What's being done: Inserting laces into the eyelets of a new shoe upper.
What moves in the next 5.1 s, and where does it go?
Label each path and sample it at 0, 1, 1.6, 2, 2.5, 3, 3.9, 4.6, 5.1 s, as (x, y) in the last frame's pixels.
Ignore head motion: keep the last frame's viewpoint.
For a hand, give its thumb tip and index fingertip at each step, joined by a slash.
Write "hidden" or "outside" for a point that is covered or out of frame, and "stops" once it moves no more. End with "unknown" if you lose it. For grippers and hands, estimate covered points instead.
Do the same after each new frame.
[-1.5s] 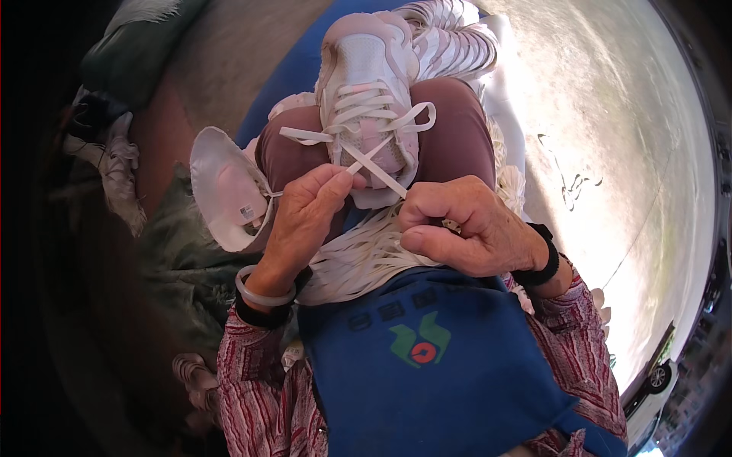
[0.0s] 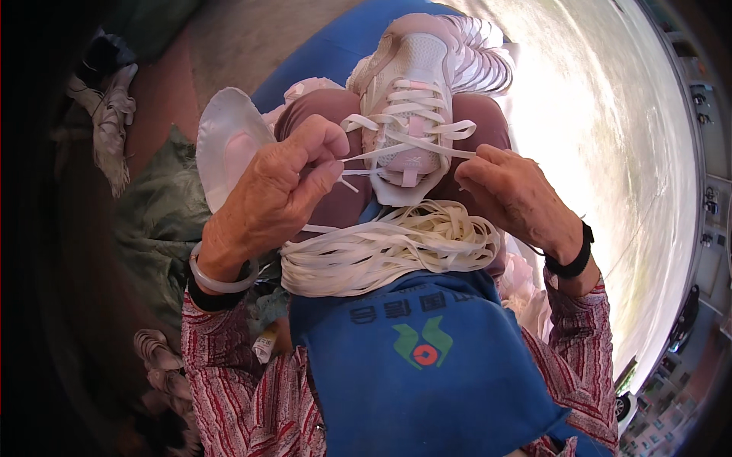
white and pink shoe upper: (406, 114) (406, 114) (406, 114) (413, 101) (407, 90) (402, 97) (409, 100) (406, 105) (392, 92)
flat white shoelace: (408, 137) (408, 129) (409, 127) (412, 125) (407, 111) (405, 117) (410, 120) (406, 120) (390, 114)
left hand: (341, 165)/(334, 165) (345, 138)/(346, 132) (348, 133)/(347, 132) (363, 136)/(363, 128) (346, 129)/(353, 113) (359, 149)/(355, 125) (366, 139)/(362, 128) (369, 131)/(359, 115) (400, 196)/(398, 170)
right hand: (468, 185)/(469, 177) (462, 162)/(458, 150) (466, 147)/(463, 137) (452, 145)/(453, 137) (439, 152)/(449, 143) (436, 158)/(430, 138) (395, 169)/(401, 159) (455, 129)/(459, 122) (425, 55)/(429, 50)

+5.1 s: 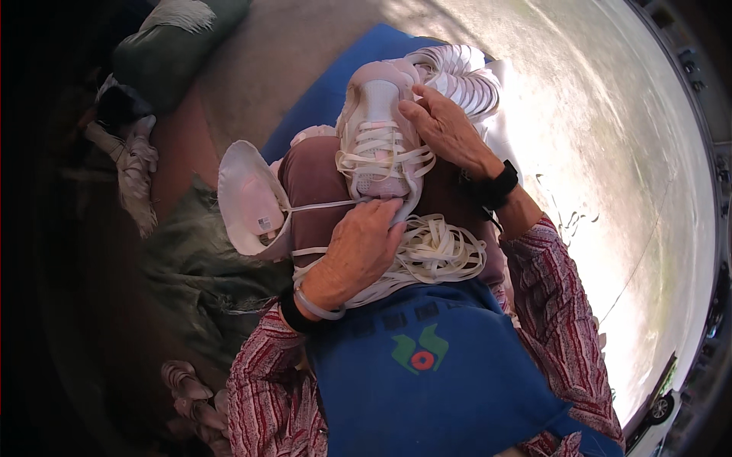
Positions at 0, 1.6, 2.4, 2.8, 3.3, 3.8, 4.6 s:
white and pink shoe upper: (380, 139) (234, 210) stops
white and pink shoe upper: hidden (388, 133) (376, 128) (364, 134) (368, 140) (377, 145) (373, 149)
left hand: (401, 228)/(397, 205) (319, 152)/(315, 122) (327, 152)/(330, 120) (313, 160)/(325, 114) (354, 156)/(336, 114) (344, 159)/(334, 126) (334, 179)/(327, 144)
right hand: (403, 101)/(409, 93) (429, 166)/(423, 131) (416, 149)/(395, 111) (391, 174)/(376, 138) (407, 151)/(413, 153) (417, 132)/(395, 140) (404, 115)/(414, 121)

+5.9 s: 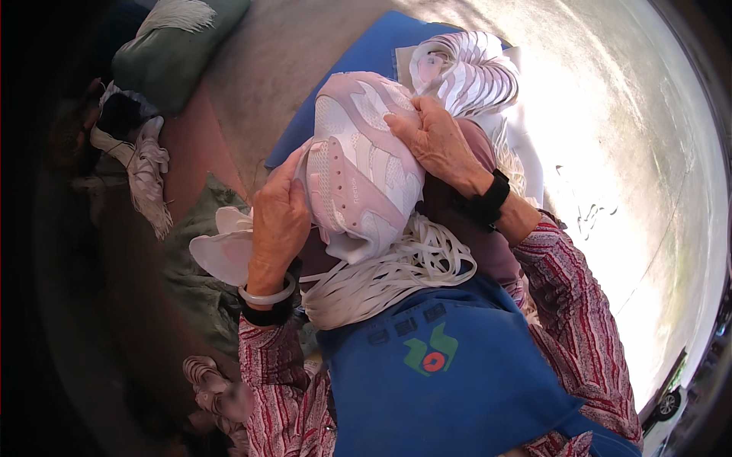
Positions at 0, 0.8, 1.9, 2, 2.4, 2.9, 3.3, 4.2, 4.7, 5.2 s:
white and pink shoe upper: (360, 166) (368, 161) (368, 154) (374, 149) (377, 156) (374, 151) stops
flat white shoelace: hidden hidden hidden hidden hidden hidden (517, 238) (575, 228) (470, 165) (328, 199)
left hand: (295, 181)/(302, 149) (319, 155)/(323, 125) (377, 212)/(353, 159) (371, 206)/(358, 156) (362, 214)/(360, 168) (389, 260)/(394, 242) (463, 254)/(471, 212) (467, 263)/(501, 224) (423, 264)/(430, 207) (173, 207)/(186, 216)
right hand: (388, 121)/(407, 111) (428, 153)/(416, 106) (405, 205)/(392, 146) (400, 194)/(392, 143) (427, 195)/(429, 159) (470, 240)/(459, 225) (534, 243)/(525, 220) (712, 217)/(716, 212) (508, 100)/(424, 111) (462, 215)/(455, 225)

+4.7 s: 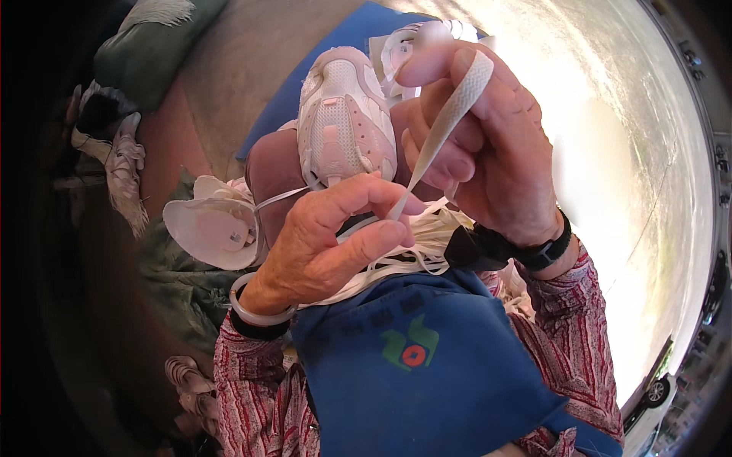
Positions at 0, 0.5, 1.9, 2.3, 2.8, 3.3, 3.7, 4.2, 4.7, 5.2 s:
white and pink shoe upper: (347, 120) (347, 120) (358, 127) (345, 133) (352, 124) (356, 130) (356, 130) (356, 130) (344, 134) (339, 138)
flat white shoelace: (440, 131) (297, 176) (328, 152) (312, 157) (286, 165) (354, 161) (403, 161) (304, 184) (334, 192) (317, 188)
left hand: (394, 239)/(401, 181) (147, 189)/(157, 197) (316, 155)/(319, 163) (285, 150)/(296, 157) (257, 164)/(264, 172) (263, 86)/(276, 88) (255, 54)/(272, 50) (203, 143)/(216, 133) (328, 122)/(323, 114) (321, 119)/(319, 116)
right hand: (476, 59)/(391, 77) (437, 193)/(431, 205) (369, 167)/(366, 129) (357, 166)/(352, 131) (368, 150)/(334, 155) (420, 60)/(389, 74) (447, 57)/(424, 61) (416, 100)/(413, 95) (367, 117)/(370, 111) (348, 122)/(354, 112)

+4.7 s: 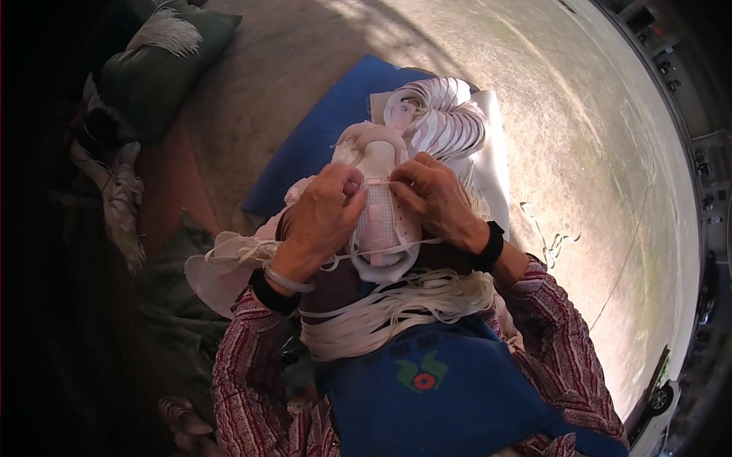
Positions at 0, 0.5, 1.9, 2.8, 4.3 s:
white and pink shoe upper: (379, 203) (372, 205) (374, 190) stops
flat white shoelace: (366, 252) (351, 248) hidden hidden hidden
left hand: (361, 189)/(356, 181) (352, 184)/(351, 182) (352, 181)/(348, 167) (359, 180)/(345, 164) (352, 182)/(333, 178)
right hand: (395, 186)/(396, 180) (377, 189)/(382, 180) (350, 182)/(345, 179) (336, 182)/(336, 173) (334, 182)/(337, 170)

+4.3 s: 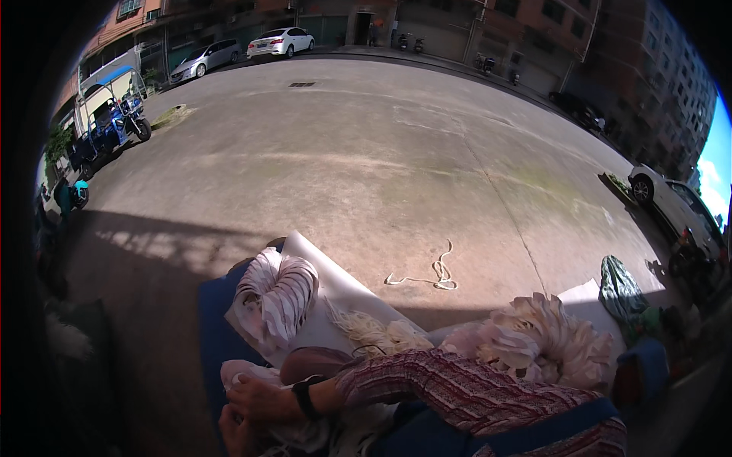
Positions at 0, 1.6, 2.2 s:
white and pink shoe upper: (265, 406) (260, 410) (253, 427)
left hand: (252, 408)/(242, 412) outside (262, 425)/(247, 418)
right hand: (244, 416)/(238, 408) (242, 406)/(234, 402) (243, 431)/(230, 425)

